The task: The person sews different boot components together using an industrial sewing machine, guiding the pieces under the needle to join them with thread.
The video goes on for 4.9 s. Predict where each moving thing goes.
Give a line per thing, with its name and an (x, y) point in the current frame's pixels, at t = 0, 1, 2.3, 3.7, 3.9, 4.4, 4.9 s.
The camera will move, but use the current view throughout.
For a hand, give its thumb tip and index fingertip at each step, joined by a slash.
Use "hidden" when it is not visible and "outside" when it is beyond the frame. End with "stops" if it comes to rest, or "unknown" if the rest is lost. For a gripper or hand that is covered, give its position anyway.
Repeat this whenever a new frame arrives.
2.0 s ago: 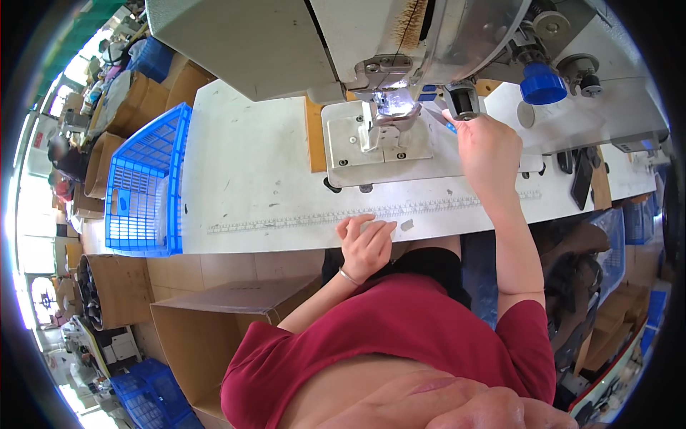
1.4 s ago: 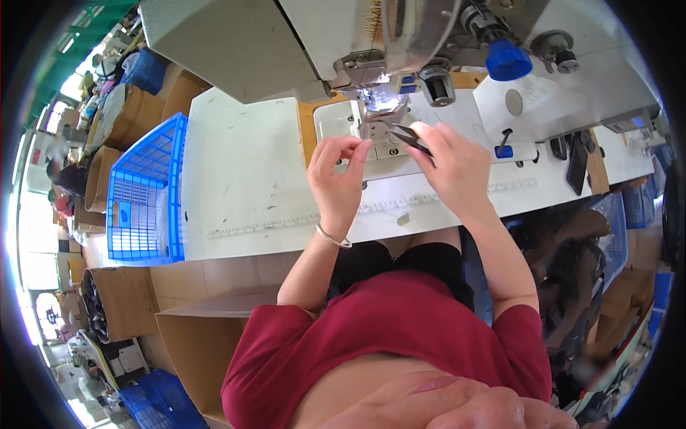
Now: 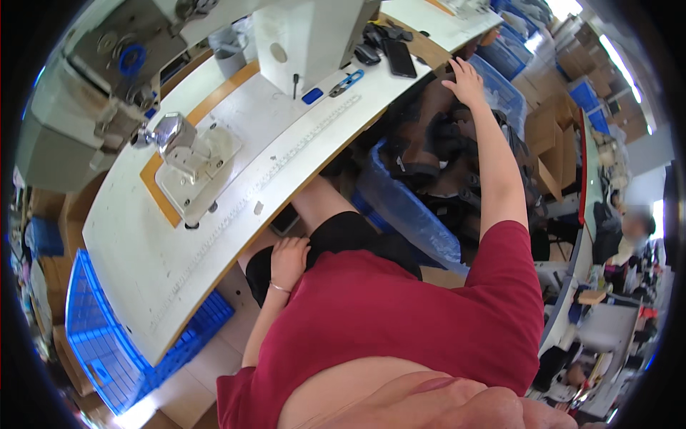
brown and black boot upper: (434, 118) (365, 184) (258, 235) (257, 220) (256, 222) (256, 229) (256, 232)
left hand: (308, 248)/(308, 242) (306, 217)/(284, 188) (216, 180)/(215, 193) (215, 195)/(221, 201) (215, 196)/(222, 202) (214, 198)/(217, 205) (212, 176)/(223, 194)
right hand: (448, 82)/(454, 61) (404, 144)/(417, 132) (237, 190)/(238, 172) (184, 331)/(192, 334) (181, 327)/(190, 331) (212, 264)/(211, 262) (218, 175)/(231, 166)

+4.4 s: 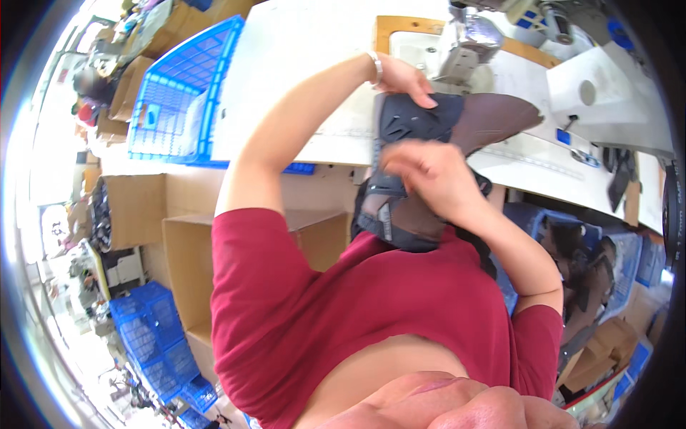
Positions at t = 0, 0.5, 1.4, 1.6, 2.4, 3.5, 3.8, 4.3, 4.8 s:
brown and black boot upper: (427, 161) (428, 163) (439, 136) (447, 129) (428, 128) (425, 127) (426, 131) (425, 136) (429, 141)
left hand: (432, 108)/(424, 113) (452, 94)/(441, 114) (457, 43)/(429, 60) (444, 25)/(431, 43) (422, 24)/(417, 34) (440, 31)/(441, 22) (446, 32)/(446, 30) (451, 37)/(449, 30) (451, 39)/(449, 30)
right hand: (399, 165)/(399, 161) (466, 105)/(478, 110) (509, 62)/(526, 67) (521, 41)/(536, 42) (495, 47)/(504, 41) (491, 59)/(496, 51) (489, 59)/(495, 51) (491, 60)/(494, 46) (493, 66)/(497, 55)

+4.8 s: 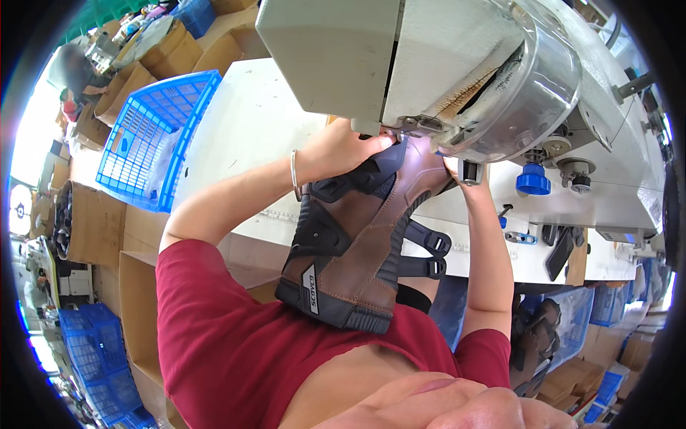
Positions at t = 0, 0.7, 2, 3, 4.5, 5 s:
brown and black boot upper: (360, 230) (360, 230) (360, 233) (403, 235) (368, 222) (365, 221)
left hand: (389, 142)/(391, 131) (386, 144)/(384, 123) (386, 140)/(382, 123) (386, 145)/(403, 160) (388, 153)/(396, 128) (386, 150)/(394, 127)
right hand: (437, 154)/(443, 143) (442, 153)/(449, 138) (447, 152)/(453, 137) (445, 297)/(445, 251) (370, 290)/(381, 264) (370, 283)/(380, 257)

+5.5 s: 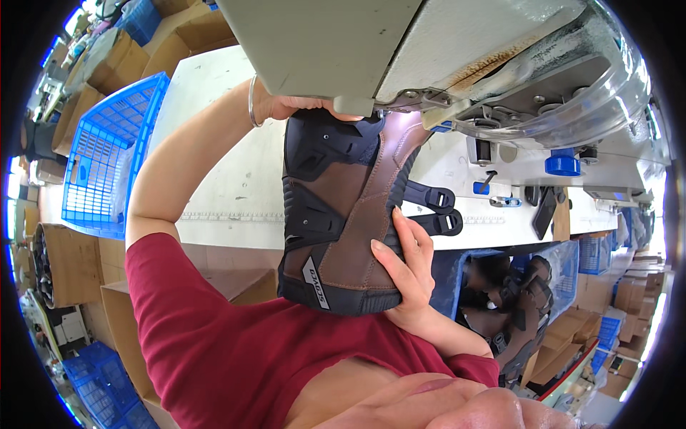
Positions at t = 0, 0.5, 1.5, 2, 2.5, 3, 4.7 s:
brown and black boot upper: (349, 206) (352, 204) (395, 205) (395, 204) (400, 200) (407, 189) (412, 170)
left hand: (353, 120)/(365, 89) (344, 98)/(359, 74) (364, 120)/(366, 106) (364, 119)/(366, 101) (361, 113)/(365, 99) (353, 105)/(355, 96) (347, 89)/(356, 87)
right hand: (363, 270)/(371, 241) (375, 260)/(383, 228) (438, 231)/(442, 203) (442, 222)/(446, 198) (447, 210)/(453, 185) (457, 195)/(462, 168) (402, 247)/(424, 237)

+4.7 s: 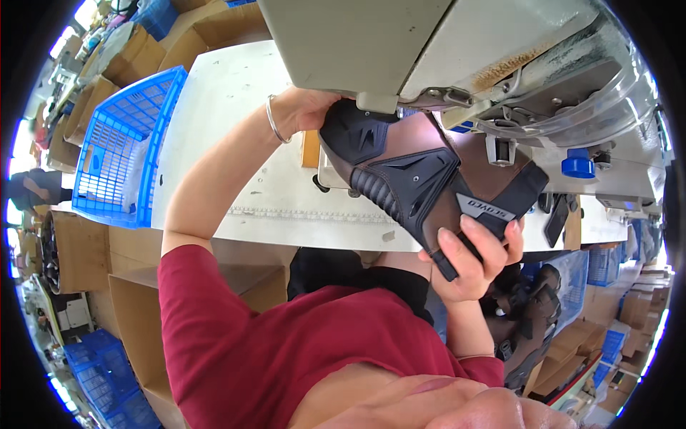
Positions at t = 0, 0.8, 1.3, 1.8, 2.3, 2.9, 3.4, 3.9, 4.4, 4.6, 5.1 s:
brown and black boot upper: (429, 172) (435, 166) (440, 159) (436, 160) (439, 158) (439, 157) (438, 152) (440, 153) (441, 149) (440, 148) (399, 134)
left hand: (367, 89)/(375, 87) (362, 97)/(376, 90) (358, 113)/(370, 107) (370, 110)/(380, 108) (366, 110)/(378, 111) (370, 116)/(378, 115) (370, 115)/(377, 116) (372, 113)/(378, 113) (372, 111)/(377, 112) (365, 107)/(372, 122) (350, 118)/(340, 87)
right hand: (417, 247)/(439, 237) (448, 230)/(469, 209) (524, 196)/(514, 170) (477, 202)/(509, 185) (485, 193)/(510, 176) (499, 178)/(522, 156) (506, 162)/(523, 139) (510, 150)/(527, 131) (509, 144)/(526, 126) (507, 157)/(538, 136) (490, 77)/(493, 70)

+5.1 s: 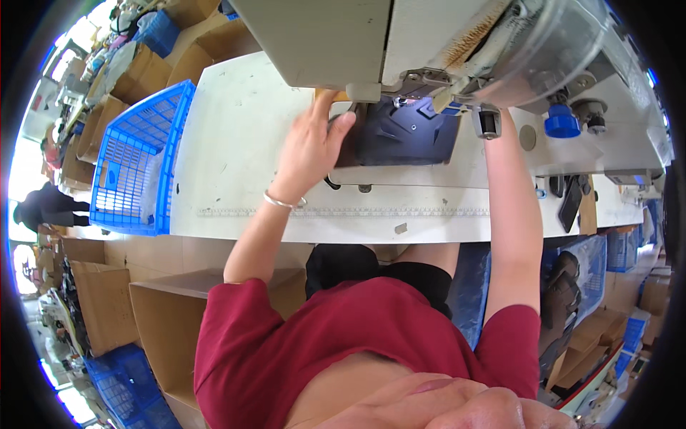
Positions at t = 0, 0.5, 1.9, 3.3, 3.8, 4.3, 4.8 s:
brown and black boot upper: (402, 129) (371, 147) (358, 144) (359, 138) (370, 135) (371, 146) (381, 134)
left hand: (349, 117)/(337, 89) (323, 139)/(352, 115) (354, 160)/(374, 138) (359, 146)/(366, 133) (334, 128)/(360, 116) (351, 157)/(364, 119) (372, 203)/(390, 185)
right hand: (484, 63)/(488, 56) (451, 162)/(442, 155) (436, 132)/(434, 137) (440, 132)/(438, 135) (433, 140)/(426, 145) (432, 167)/(422, 177) (446, 137)/(431, 113)

